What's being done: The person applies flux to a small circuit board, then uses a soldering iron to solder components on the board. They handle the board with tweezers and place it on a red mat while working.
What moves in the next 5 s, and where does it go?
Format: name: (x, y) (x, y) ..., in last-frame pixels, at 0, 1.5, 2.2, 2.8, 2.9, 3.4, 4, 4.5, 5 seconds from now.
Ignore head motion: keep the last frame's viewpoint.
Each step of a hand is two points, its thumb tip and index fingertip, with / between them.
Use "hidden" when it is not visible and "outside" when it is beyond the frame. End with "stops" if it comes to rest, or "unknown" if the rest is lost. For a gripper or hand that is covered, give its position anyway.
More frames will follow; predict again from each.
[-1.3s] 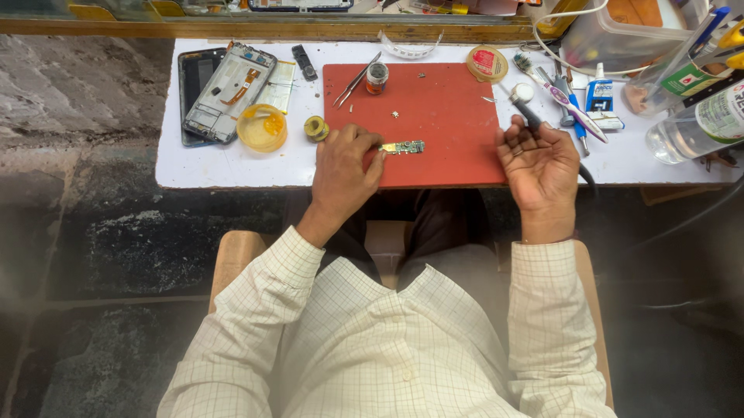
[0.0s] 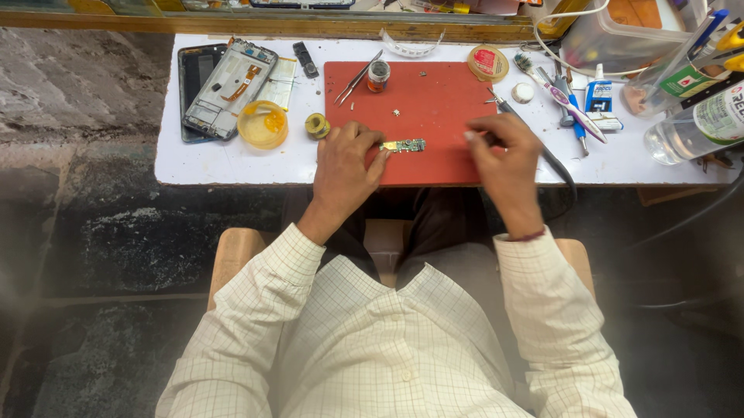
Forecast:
small green circuit board: (403, 146) (398, 147) (398, 147) (399, 147) (401, 146) (404, 145) (397, 129) (405, 131) (403, 131)
tiny silver component: (396, 113) hidden hidden hidden hidden hidden hidden (428, 135) (414, 136)
left hand: (386, 154)/(383, 140) (387, 153)/(384, 144) (387, 153)/(383, 144) (387, 153)/(383, 143) (387, 153)/(382, 143) (388, 153)/(382, 144) (388, 145)/(386, 143) (407, 154)/(400, 151) (406, 154)/(400, 152)
right hand: (471, 134)/(472, 125) (406, 155)/(407, 145) (407, 156)/(406, 146) (411, 154)/(415, 150) (420, 151)/(423, 148) (416, 157)/(420, 149) (423, 155)/(427, 152) (437, 136)/(432, 136) (426, 138)/(420, 138)

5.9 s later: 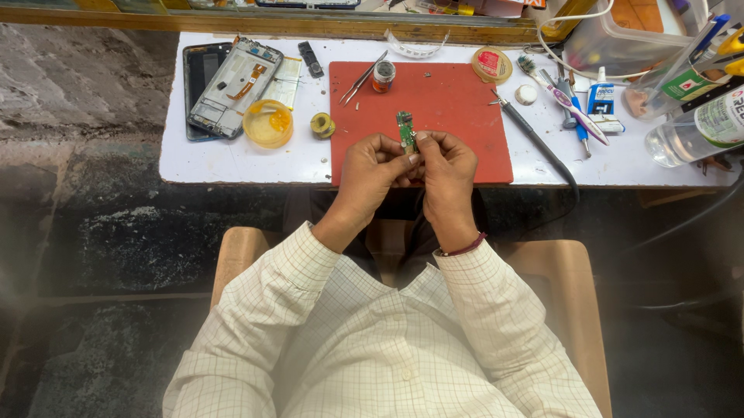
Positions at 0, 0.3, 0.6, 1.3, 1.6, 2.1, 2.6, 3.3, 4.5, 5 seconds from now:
small green circuit board: (407, 132) (407, 133) (407, 133) (406, 134) (404, 133) (403, 134) (405, 134) (405, 135) (412, 140) (416, 151)
left hand: (415, 154)/(406, 155) (415, 155)/(406, 155) (415, 155)/(405, 154) (415, 155)/(403, 155) (415, 155)/(404, 156) (415, 155)/(403, 157) (415, 155)/(405, 158) (415, 155)/(405, 157) (398, 153)/(398, 150) (399, 148)/(398, 145)
right hand: (424, 134)/(417, 139) (425, 134)/(416, 142) (425, 134)/(416, 143) (425, 134)/(419, 139) (423, 136)/(415, 138) (422, 134)/(416, 140) (423, 136)/(418, 140) (423, 137)/(418, 142) (480, 144)/(478, 139) (441, 160)/(442, 142)

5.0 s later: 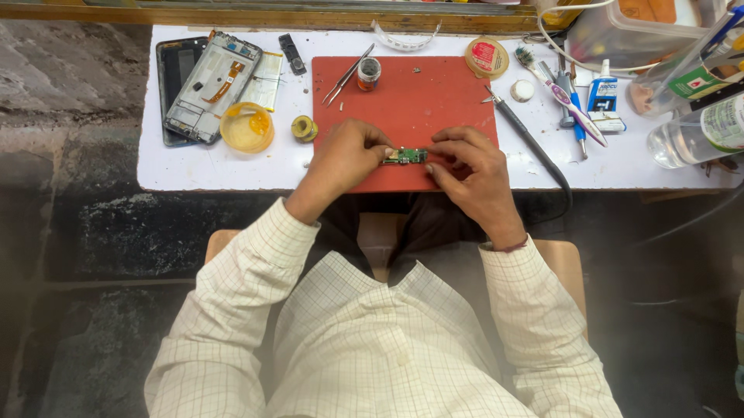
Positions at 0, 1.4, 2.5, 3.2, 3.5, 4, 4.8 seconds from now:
small green circuit board: (406, 156) (412, 138) (402, 143) (401, 144) (401, 144) (405, 138) (406, 139)
left hand: (388, 152)/(387, 147) (408, 156)/(398, 140) (375, 124)/(371, 125) (373, 139)/(372, 134) (373, 137)/(371, 134) (388, 148)/(378, 135) (377, 140)/(379, 136)
right hand: (432, 167)/(433, 148) (424, 152)/(422, 133) (420, 155)/(417, 130) (417, 159)/(419, 130) (424, 154)/(425, 130) (470, 149)/(470, 136) (636, 108)/(646, 93)

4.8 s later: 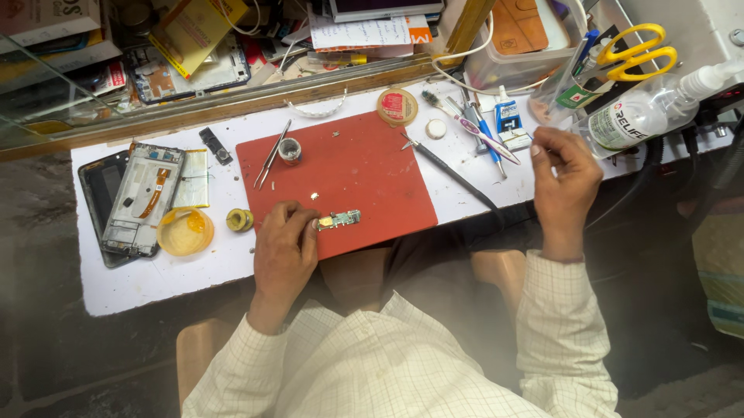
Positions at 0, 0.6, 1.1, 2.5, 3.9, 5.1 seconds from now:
clear cup holding pens and yellow scissors: (570, 85) (570, 85) (570, 85) (570, 85) (579, 77) (522, 90)
left hand: (314, 222)/(315, 216) (309, 225)/(312, 218) (353, 364)/(364, 347) (232, 243)/(207, 237) (305, 247)/(291, 220) (305, 244)/(294, 219)
right hand: (531, 149)/(535, 135) (453, 214)/(449, 204) (422, 224)/(418, 216) (463, 205)/(462, 193) (533, 105)/(544, 80) (522, 97)/(518, 89)

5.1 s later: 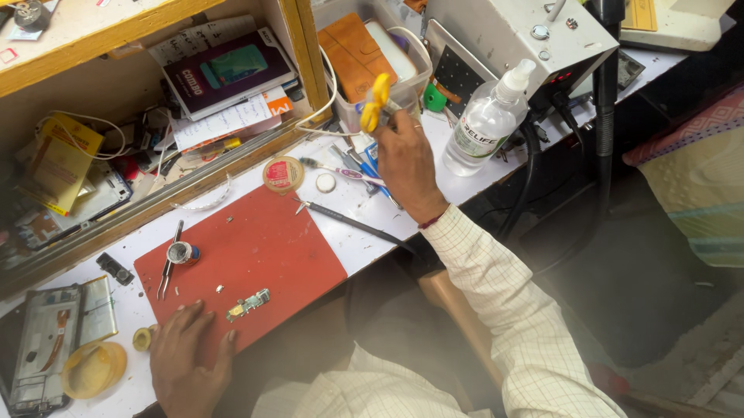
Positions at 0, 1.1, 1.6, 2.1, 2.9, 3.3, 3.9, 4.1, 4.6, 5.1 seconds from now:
small green circuit board: (248, 304) (248, 304) (248, 304) (248, 304) (236, 316) (234, 320) (200, 343) stops
tiny silver component: (219, 288) (219, 288) (219, 288) (219, 288) (219, 288) (219, 288) (219, 288) (219, 288) (224, 290) (267, 275)
clear cup holding pens and yellow scissors: (384, 130) (412, 130) stops
left hand: (231, 335)/(210, 315) (234, 338)/(210, 317) (239, 332)/(210, 311) (240, 329)/(215, 312) (243, 321)/(231, 312) (242, 324)/(233, 317) (167, 334)/(156, 332) (180, 331)/(170, 329) (175, 356)/(165, 354) (138, 361)/(130, 358)
right hand: (381, 138)/(375, 132) (393, 9)/(402, 4) unknown

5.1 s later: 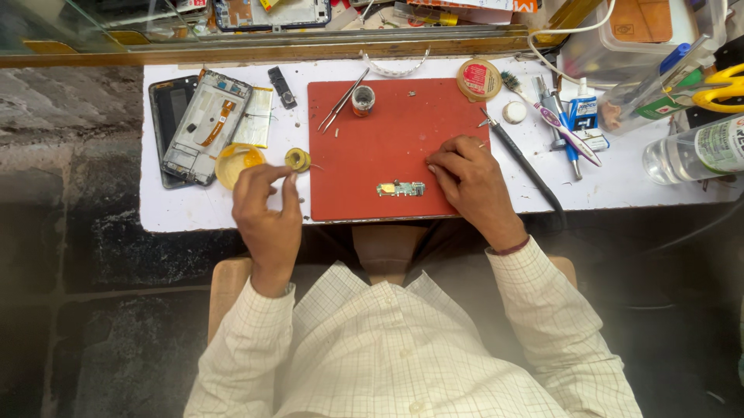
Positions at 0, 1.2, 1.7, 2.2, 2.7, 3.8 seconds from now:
metal tweezers: (343, 101) (289, 94) (299, 187) (334, 203) (352, 197) (420, 180)
left hand: (293, 176)/(289, 169) (313, 109)/(303, 103) (319, 192)/(314, 181) (351, 208)/(346, 197) (370, 200)/(372, 195) (408, 191)/(408, 177)
right hand: (433, 165)/(434, 159) (465, 148)/(464, 140) (502, 187)/(503, 179) (468, 212)/(468, 204) (456, 209)/(456, 195) (456, 189)/(460, 180)

